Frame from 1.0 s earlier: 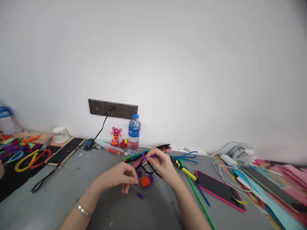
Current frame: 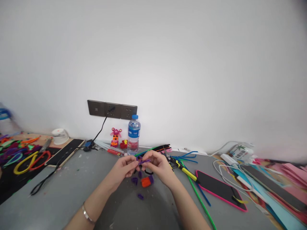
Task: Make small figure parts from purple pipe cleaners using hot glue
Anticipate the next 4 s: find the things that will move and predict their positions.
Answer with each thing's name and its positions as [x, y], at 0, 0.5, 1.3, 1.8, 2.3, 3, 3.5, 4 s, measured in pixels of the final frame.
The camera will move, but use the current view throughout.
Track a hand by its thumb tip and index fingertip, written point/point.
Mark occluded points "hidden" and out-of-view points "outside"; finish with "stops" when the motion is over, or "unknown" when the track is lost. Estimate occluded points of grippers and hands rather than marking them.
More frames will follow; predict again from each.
short purple pipe cleaner: [142, 162] [143, 173] [142, 161] [141, 162] [141, 160] [138, 158] [137, 160] [140, 174]
left hand: [141, 161]/[137, 166] [146, 178]/[141, 183] [141, 164]/[140, 163] [142, 165]/[141, 166] [142, 161]/[140, 163] [137, 158]/[136, 160] [139, 158]/[132, 165] [147, 177]/[137, 180]
right hand: [142, 163]/[143, 161] [143, 169]/[144, 169] [142, 161]/[143, 161] [143, 161]/[144, 161] [143, 160]/[144, 162] [141, 162]/[139, 168] [142, 162]/[139, 165] [143, 174]/[143, 176]

